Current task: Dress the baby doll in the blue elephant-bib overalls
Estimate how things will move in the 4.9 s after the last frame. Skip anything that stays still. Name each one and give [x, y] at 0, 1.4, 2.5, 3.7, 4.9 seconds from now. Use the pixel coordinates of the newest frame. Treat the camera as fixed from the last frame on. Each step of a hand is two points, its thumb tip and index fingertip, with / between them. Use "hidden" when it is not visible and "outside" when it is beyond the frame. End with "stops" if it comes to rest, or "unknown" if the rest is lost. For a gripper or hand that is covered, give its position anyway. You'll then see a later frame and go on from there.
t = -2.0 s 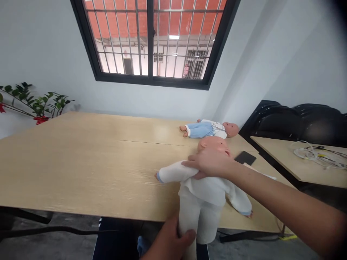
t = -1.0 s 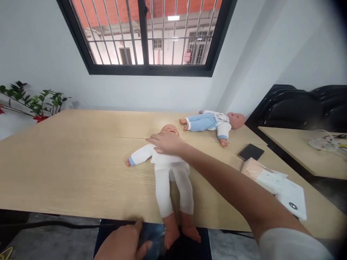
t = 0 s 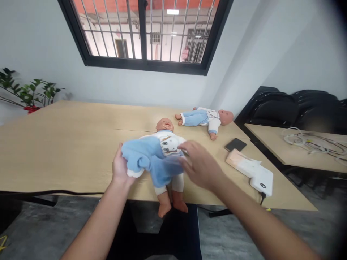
blue elephant-bib overalls: [153, 159] [150, 147] [169, 192] [188, 194] [163, 196]
left hand: [124, 146]/[135, 143] [139, 148]/[142, 145] [156, 182]/[158, 180] [166, 174]/[170, 176] [151, 159]/[152, 164]
right hand: [180, 157]/[179, 152] [160, 146]/[161, 146] [193, 252]/[181, 239] [207, 186]/[203, 186] [155, 157]/[160, 160]

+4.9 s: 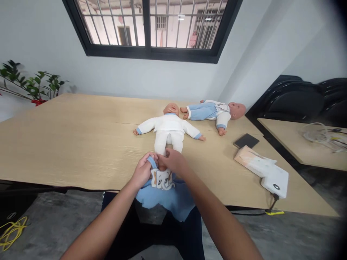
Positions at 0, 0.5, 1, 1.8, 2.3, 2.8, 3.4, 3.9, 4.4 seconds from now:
blue elephant-bib overalls: [165, 194] [159, 184] [155, 179] [165, 180] [173, 179] [173, 182] [170, 179] stops
left hand: [154, 156]/[155, 161] [157, 132]/[157, 133] [159, 132]/[161, 132] [168, 144]/[169, 142] [165, 144]/[163, 140] [161, 155]/[163, 154] [153, 146]/[154, 143] [154, 144]/[155, 142] [157, 173]/[149, 160]
right hand: [158, 153]/[164, 156] [159, 142]/[167, 134] [166, 144]/[171, 151] [188, 151]/[185, 151] [180, 143]/[181, 145] [161, 139]/[168, 143] [163, 139]/[170, 141] [163, 140]/[168, 144] [158, 142]/[163, 145]

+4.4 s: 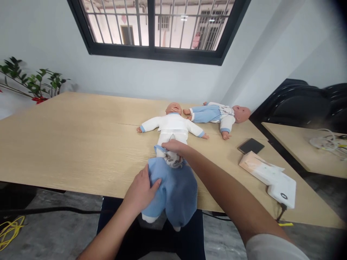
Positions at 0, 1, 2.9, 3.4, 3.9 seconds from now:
blue elephant-bib overalls: [171, 186] [166, 179] [168, 177] [168, 180] [173, 171]
left hand: [160, 178]/[151, 164] [165, 147]/[165, 147] [178, 169]/[176, 169] [181, 168]/[181, 167] [186, 149]/[188, 148]
right hand: [161, 145]/[166, 149] [162, 141]/[167, 155] [183, 143]/[188, 150] [173, 140]/[177, 144] unknown

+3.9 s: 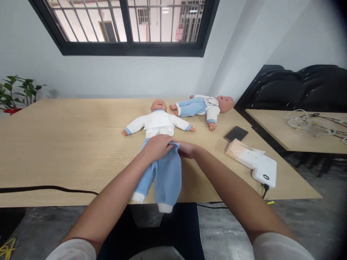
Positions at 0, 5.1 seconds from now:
blue elephant-bib overalls: [162, 168] [160, 160]
left hand: [172, 145]/[174, 143] [162, 146]/[162, 148]

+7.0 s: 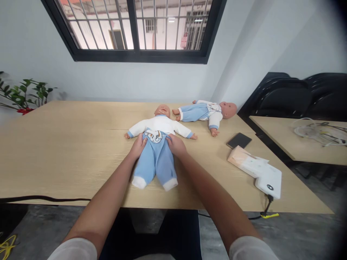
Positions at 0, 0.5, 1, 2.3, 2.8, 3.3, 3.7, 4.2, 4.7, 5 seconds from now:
blue elephant-bib overalls: [156, 155] [157, 154] [157, 155] [164, 152] stops
left hand: [148, 138]/[147, 137] [150, 140]/[149, 137] [145, 158]/[148, 158] [157, 154]/[161, 158] [151, 148]/[160, 149] unknown
right hand: [167, 138]/[166, 138] [169, 138]/[171, 137] [149, 199]/[146, 199] [161, 175]/[161, 175] [158, 181]/[159, 183] [155, 188]/[156, 181] [152, 196]/[154, 193] [177, 189]/[178, 192] [173, 179]/[175, 181] [180, 174]/[178, 178]

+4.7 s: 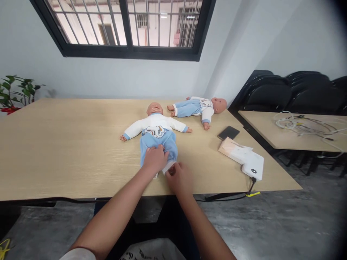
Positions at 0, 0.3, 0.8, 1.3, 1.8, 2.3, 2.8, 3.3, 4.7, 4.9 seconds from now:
blue elephant-bib overalls: [159, 145] [159, 146] [158, 146] [159, 146] [159, 151] [159, 156] [160, 157] [160, 157] [164, 158] [164, 157]
left hand: [169, 152]/[166, 150] [170, 157]/[167, 153] [163, 162]/[165, 160] [172, 150]/[163, 142] [170, 155]/[160, 142] [144, 137]/[143, 134] [149, 131]/[151, 128] [151, 130]/[153, 130] [148, 132]/[149, 129] [149, 133]/[148, 131]
right hand: [170, 169]/[172, 171] [177, 164]/[175, 168] [177, 164]/[174, 168] [174, 167]/[172, 173] [168, 183]/[171, 191] [171, 183]/[176, 189] [169, 138]/[170, 142] [172, 139]/[163, 131] [180, 133]/[182, 129] [179, 134]/[180, 131]

